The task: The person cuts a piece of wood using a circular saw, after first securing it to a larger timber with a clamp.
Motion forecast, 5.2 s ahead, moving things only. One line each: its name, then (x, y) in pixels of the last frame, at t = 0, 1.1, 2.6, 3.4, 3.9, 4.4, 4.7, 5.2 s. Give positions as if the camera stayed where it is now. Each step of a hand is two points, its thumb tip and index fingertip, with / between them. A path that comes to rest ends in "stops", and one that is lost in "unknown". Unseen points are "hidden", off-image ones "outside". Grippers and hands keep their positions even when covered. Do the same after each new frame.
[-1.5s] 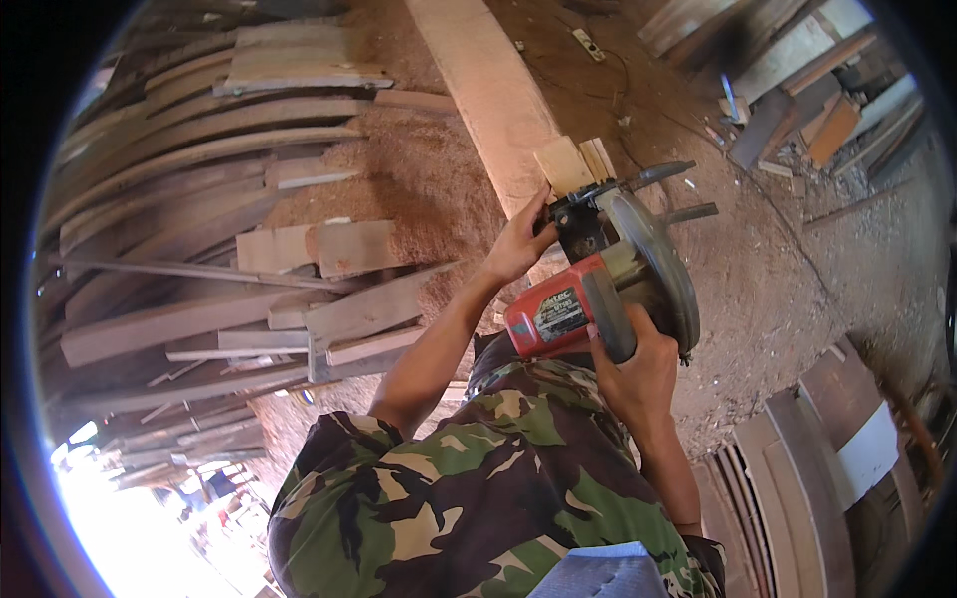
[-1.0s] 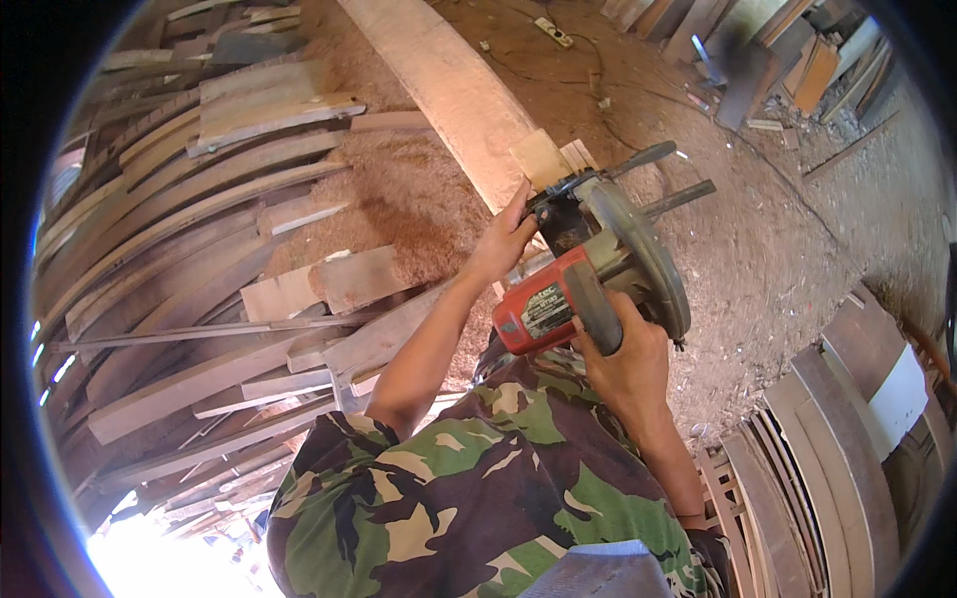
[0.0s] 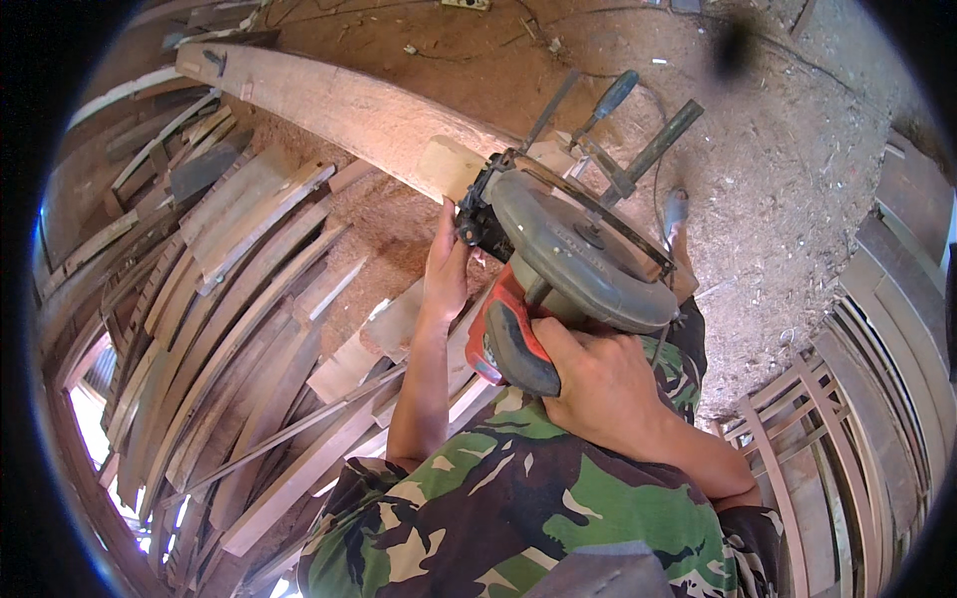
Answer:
red and grey circular saw: (553, 266) (529, 237) (461, 201) (399, 279) (715, 455) (907, 344) (919, 188) hidden
pale wooden board with slotted end: (550, 155) (550, 155) (550, 155) (550, 155) (550, 155) (550, 155) (504, 163) (534, 167)
left hand: (466, 230)/(452, 197) (448, 214)/(434, 180) (387, 201)/(407, 174) (348, 279)/(319, 248) (575, 381)/(529, 359) (657, 225)/(603, 205) (538, 163)/(502, 200) (527, 171)/(519, 192)
right hand: (549, 381)/(546, 339) (528, 358)/(523, 333) (432, 294)/(428, 262) (435, 368)/(397, 335) (713, 451)/(695, 436) (889, 343)/(891, 314) (918, 238)/(918, 204) unknown

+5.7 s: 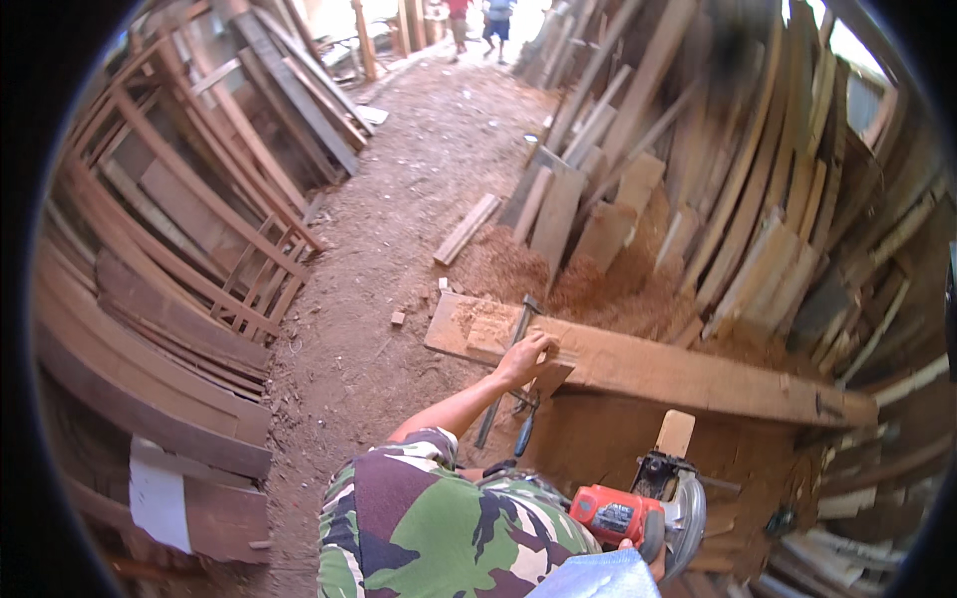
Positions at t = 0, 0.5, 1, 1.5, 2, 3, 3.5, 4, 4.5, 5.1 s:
red and grey circular saw: (649, 508) (717, 449) (766, 388) (764, 383) (768, 378) (757, 376) stops
pale wooden board with slotted end: (550, 375) (545, 373) (535, 378) (533, 379) (533, 379) (552, 381) (556, 381) (574, 389) (580, 397) (572, 398)
left hand: (553, 362)/(552, 347) (543, 366)/(546, 348) (537, 345)/(528, 327) (446, 425)/(423, 397) (522, 430)/(486, 419) (539, 439)/(540, 438) (534, 444)/(519, 446) (521, 437)/(537, 450) (525, 442)/(524, 454) (527, 448)/(511, 451)
right hand: (624, 538)/(653, 527) (710, 478)/(722, 465) (764, 397)/(772, 394) (748, 392)/(757, 386) (757, 393)/(773, 381) (561, 381)/(553, 356) (568, 379)/(565, 361) (610, 389)/(603, 372) (629, 396)/(620, 385) (625, 396)/(613, 382)

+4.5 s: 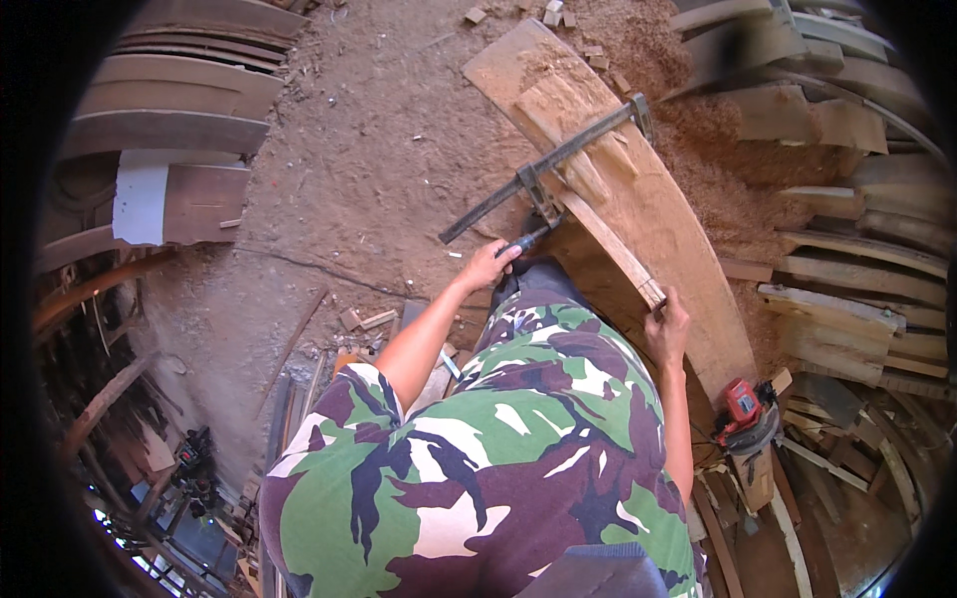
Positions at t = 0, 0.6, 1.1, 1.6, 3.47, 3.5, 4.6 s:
metal F-clamp with blue handle: (529, 175) (527, 174) (529, 175) (529, 176) (574, 153) (576, 153) (566, 129)
pale wooden board with slotted end: (613, 248) (603, 245) (604, 240) (609, 238) (674, 317) (670, 314) (594, 408)
left hand: (519, 249)/(510, 258) (517, 257)/(499, 246) (521, 257)/(501, 242) (515, 250)/(507, 239) (525, 159)/(510, 159) (527, 159)/(512, 159) (521, 134)/(508, 135)
right hand: (655, 310)/(658, 291) (650, 311)/(655, 286) (641, 294)/(651, 285) (640, 292)/(657, 288) (631, 396)/(645, 398) (622, 391)/(635, 396) (548, 428)/(547, 427)

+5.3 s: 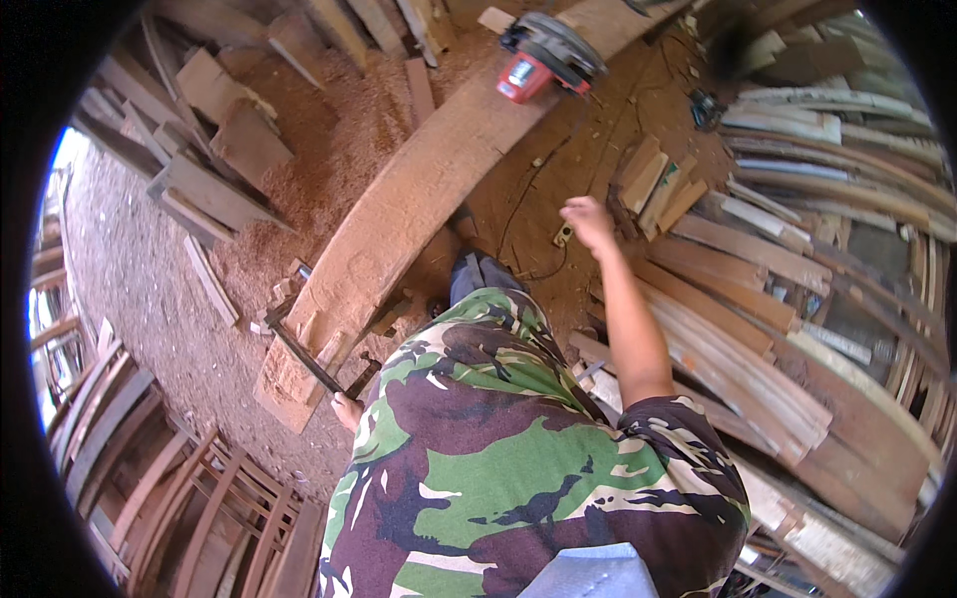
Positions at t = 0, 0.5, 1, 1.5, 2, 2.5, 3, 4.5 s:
metal F-clamp with blue handle: (314, 368) (331, 392) (325, 412) (336, 403) (331, 350) (337, 362) stops
reddish-brown wooden board: (420, 90) (420, 90) (445, 120) (427, 130) (323, 183) (326, 373) (337, 374) (345, 366)
left hand: (333, 387)/(344, 398) (349, 405)/(366, 415) (342, 420)/(358, 430) (349, 410)/(366, 419) (349, 370)/(365, 378) (354, 377)/(369, 381) (356, 382)/(373, 388) (362, 384)/(385, 387)
right hand: (564, 210)/(569, 204) (387, 114)/(392, 111) (434, 81)/(435, 70) (427, 110)/(419, 99) (354, 154)/(330, 149) (336, 350)/(308, 329) (344, 359)/(332, 355) (344, 358)/(333, 356)

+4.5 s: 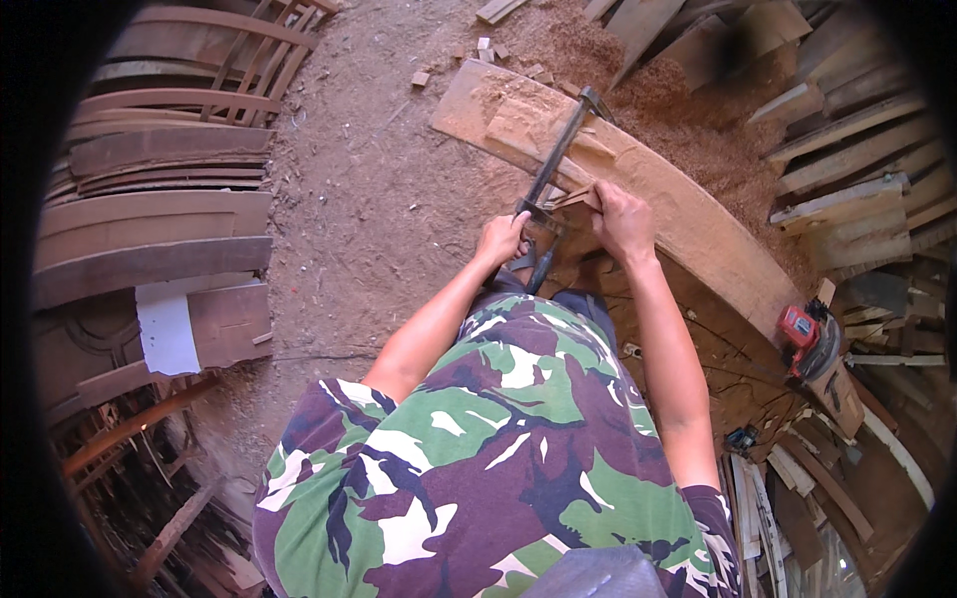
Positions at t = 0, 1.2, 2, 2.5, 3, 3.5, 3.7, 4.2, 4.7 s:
metal F-clamp with blue handle: (544, 176) (541, 178) (522, 182) (518, 181) (518, 185) (523, 182) (526, 172) (541, 194) (531, 197)
left hand: (526, 212)/(524, 239) (530, 207)/(518, 223) (513, 206)/(503, 236) (511, 205)/(503, 232) (511, 204)/(503, 232) (512, 207)/(506, 236) (511, 205)/(503, 229) (572, 270)/(555, 243) (572, 267)/(568, 271)
right hand: (599, 209)/(599, 195) (595, 214)/(605, 181) (529, 269)/(547, 277) (539, 278)/(531, 275) (531, 269)/(525, 278) (521, 276)/(523, 271) (522, 273)/(514, 258) (634, 240)/(645, 226) (546, 182)/(540, 152)

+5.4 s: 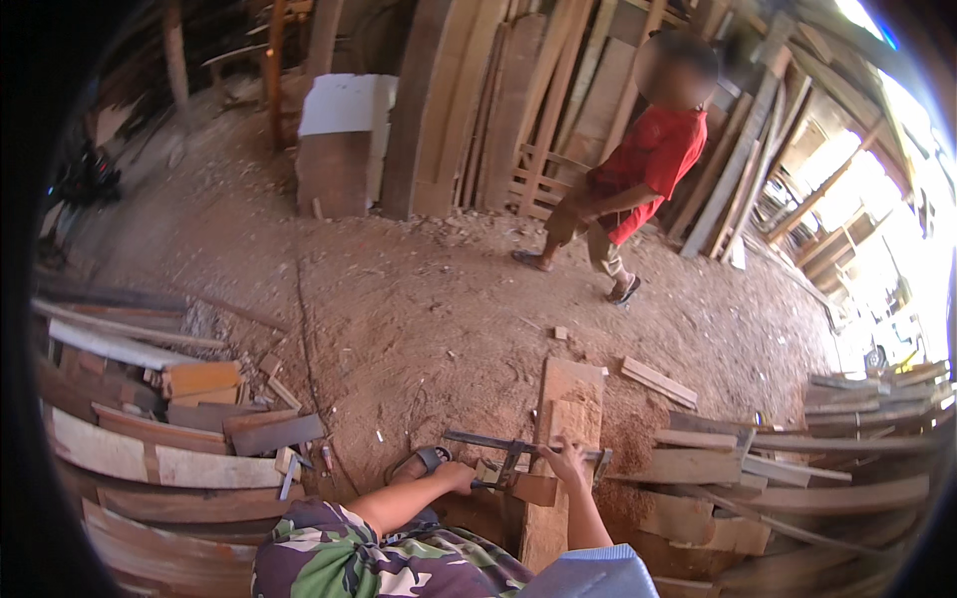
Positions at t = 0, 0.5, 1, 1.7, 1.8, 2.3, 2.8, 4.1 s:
metal F-clamp with blue handle: (516, 447) (504, 450) (495, 447) (469, 438) (466, 436) (499, 442) (533, 456) (543, 475)
left hand: (469, 484)/(468, 480) (444, 498)/(441, 495) (465, 491)/(465, 489) (456, 494)/(454, 491) (456, 492)/(455, 489) (463, 508)/(461, 505) (456, 479)/(463, 467) (462, 448)/(466, 445)
right hand: (536, 447)/(550, 438) (530, 457)/(554, 421) (531, 449)/(553, 412) unknown

